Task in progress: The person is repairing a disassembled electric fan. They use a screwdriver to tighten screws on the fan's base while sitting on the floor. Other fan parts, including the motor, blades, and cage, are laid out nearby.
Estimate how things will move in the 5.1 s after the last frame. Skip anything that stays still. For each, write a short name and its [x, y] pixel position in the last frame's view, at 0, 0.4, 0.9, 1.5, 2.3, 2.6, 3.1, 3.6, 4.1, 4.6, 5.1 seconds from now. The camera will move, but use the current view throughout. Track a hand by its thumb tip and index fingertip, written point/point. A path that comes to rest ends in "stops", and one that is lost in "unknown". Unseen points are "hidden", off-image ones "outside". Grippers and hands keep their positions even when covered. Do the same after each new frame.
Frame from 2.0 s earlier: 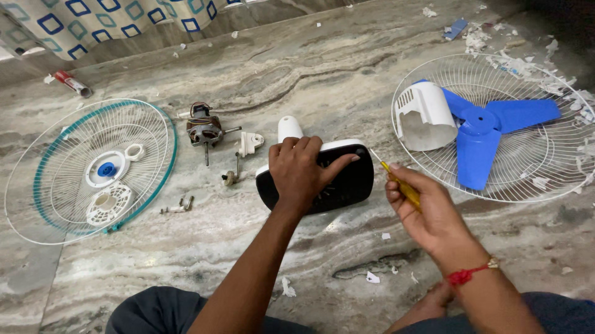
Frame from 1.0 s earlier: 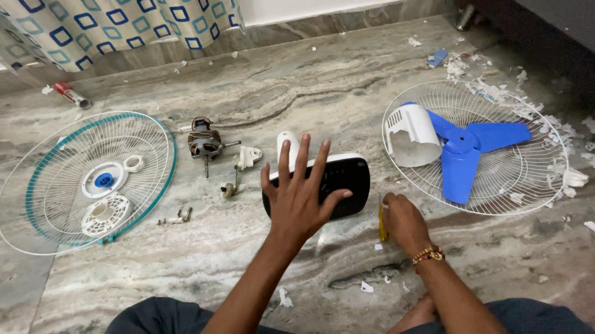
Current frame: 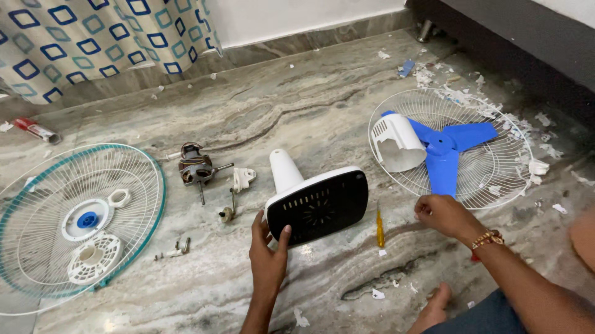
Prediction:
white fan base with black underside: [313, 199] [315, 202] [317, 202] [321, 209] [322, 197] [324, 192] stops
small metal screw: hidden hidden hidden hidden [311, 199] [320, 192] [321, 192] [318, 192] [299, 204] [294, 208] [294, 208]
left hand: [287, 227]/[261, 211] [287, 229]/[273, 216] [292, 231]/[270, 213] [286, 227]/[260, 201] [289, 222]/[276, 198] [290, 223]/[279, 198] [292, 224]/[280, 199] [292, 224]/[280, 198] [293, 225]/[281, 199] [294, 225]/[285, 199] [294, 226]/[287, 199]
right hand: [417, 215]/[418, 211] [408, 224]/[410, 218] [407, 227]/[404, 217] [402, 199]/[402, 193] [314, 202]/[317, 195] [322, 195]/[324, 190] [323, 197]/[324, 192] [322, 197]/[322, 189] [304, 213]/[304, 203] [299, 215]/[298, 205] [297, 216]/[297, 208]

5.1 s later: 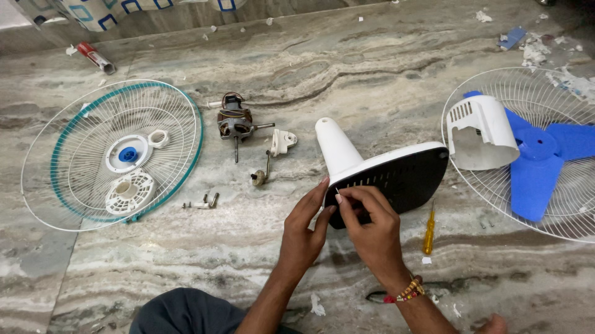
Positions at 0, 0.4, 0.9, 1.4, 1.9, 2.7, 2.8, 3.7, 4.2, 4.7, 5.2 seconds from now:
yellow screwdriver: [430, 231] [430, 231] [430, 231] [430, 231] [430, 231] [430, 231] [432, 231] [409, 193] [399, 196] stops
left hand: [333, 210]/[329, 178] [333, 212]/[329, 179] [332, 212]/[328, 180] [333, 212]/[328, 180] [335, 211]/[329, 178] [334, 212]/[325, 178] [334, 212]/[325, 178] [334, 202]/[334, 172] [335, 197]/[335, 175] unknown
right hand: [339, 201]/[340, 191] [340, 198]/[342, 191] [340, 196]/[340, 193] [339, 197]/[339, 194] [359, 187]/[358, 182] [441, 216]/[445, 204] [427, 219]/[443, 206] [408, 208]/[412, 196] [397, 210]/[402, 197] stops

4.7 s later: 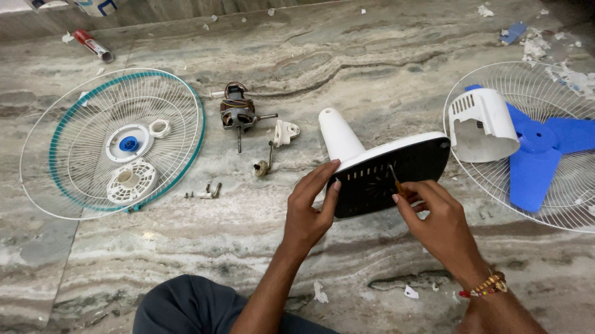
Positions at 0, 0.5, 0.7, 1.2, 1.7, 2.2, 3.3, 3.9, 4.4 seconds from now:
yellow screwdriver: [399, 186] [397, 187] [395, 188] [392, 188] [385, 203] [375, 205] [369, 201] [370, 205] [364, 197]
right hand: [398, 200]/[403, 189] [397, 200]/[400, 186] [395, 202]/[400, 188] [392, 202]/[395, 186] [380, 211]/[389, 197] [374, 214]/[380, 198] [369, 217]/[373, 197] [364, 210]/[372, 200] [374, 210]/[370, 208]

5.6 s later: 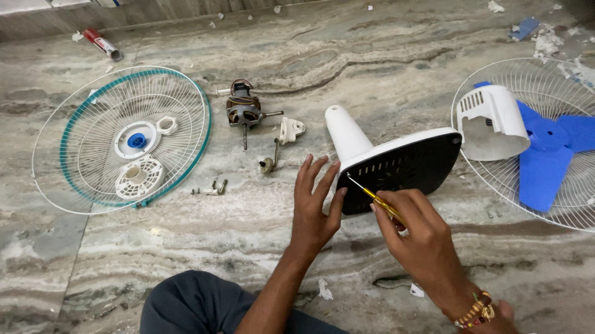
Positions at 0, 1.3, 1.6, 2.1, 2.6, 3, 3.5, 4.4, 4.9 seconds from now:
right hand: [378, 213]/[381, 194] [376, 202]/[372, 210] [379, 206]/[375, 209] [378, 215]/[385, 201] [379, 214]/[384, 199] [376, 212]/[383, 197] [373, 208]/[375, 203] [378, 212]/[384, 198] [377, 211]/[382, 197]

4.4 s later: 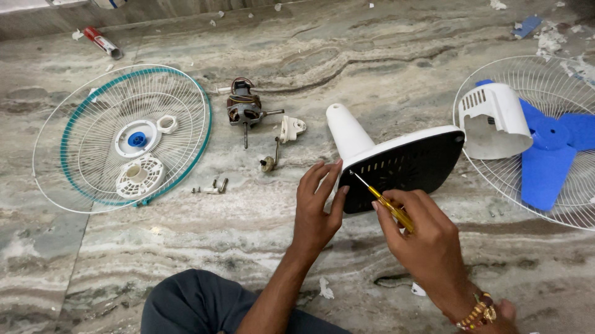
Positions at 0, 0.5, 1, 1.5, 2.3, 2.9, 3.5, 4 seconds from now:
yellow screwdriver: [383, 201] [379, 200] [379, 200] [372, 192] [380, 202] [378, 200] [372, 192] [387, 200]
right hand: [380, 211]/[386, 197] [379, 209]/[384, 195] [374, 208]/[382, 194] [378, 203]/[376, 203] [376, 212]/[384, 196] [375, 208]/[383, 193] [381, 199]/[377, 203] [381, 204]/[390, 192]

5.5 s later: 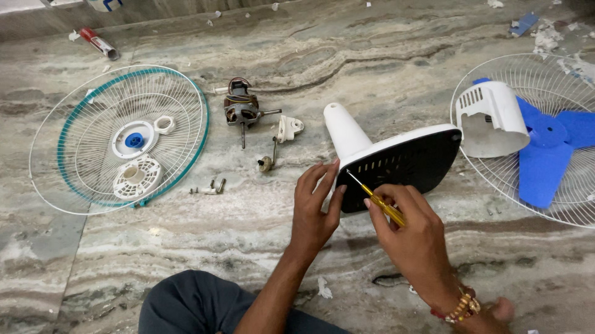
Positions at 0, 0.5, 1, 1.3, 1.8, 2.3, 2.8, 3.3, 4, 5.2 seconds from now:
yellow screwdriver: [377, 199] [368, 192] [381, 191] [386, 187] [397, 185] [410, 184] [408, 182] [405, 180] [389, 190] [374, 193]
left hand: [342, 189]/[339, 162] [342, 190]/[338, 162] [341, 193]/[334, 162] [340, 200]/[330, 164] [340, 201]/[330, 165] [342, 200]/[327, 165] [343, 196]/[331, 164] [329, 188]/[324, 156] [336, 185]/[324, 148] [340, 194]/[335, 153]
right hand: [370, 207]/[378, 194] [375, 199]/[374, 201] [395, 198]/[388, 200] [399, 192]/[392, 192] [394, 192]/[395, 177] [408, 189]/[410, 176] [405, 188]/[405, 174] [402, 185]/[406, 173] [385, 198]/[390, 181] [374, 205]/[374, 186]

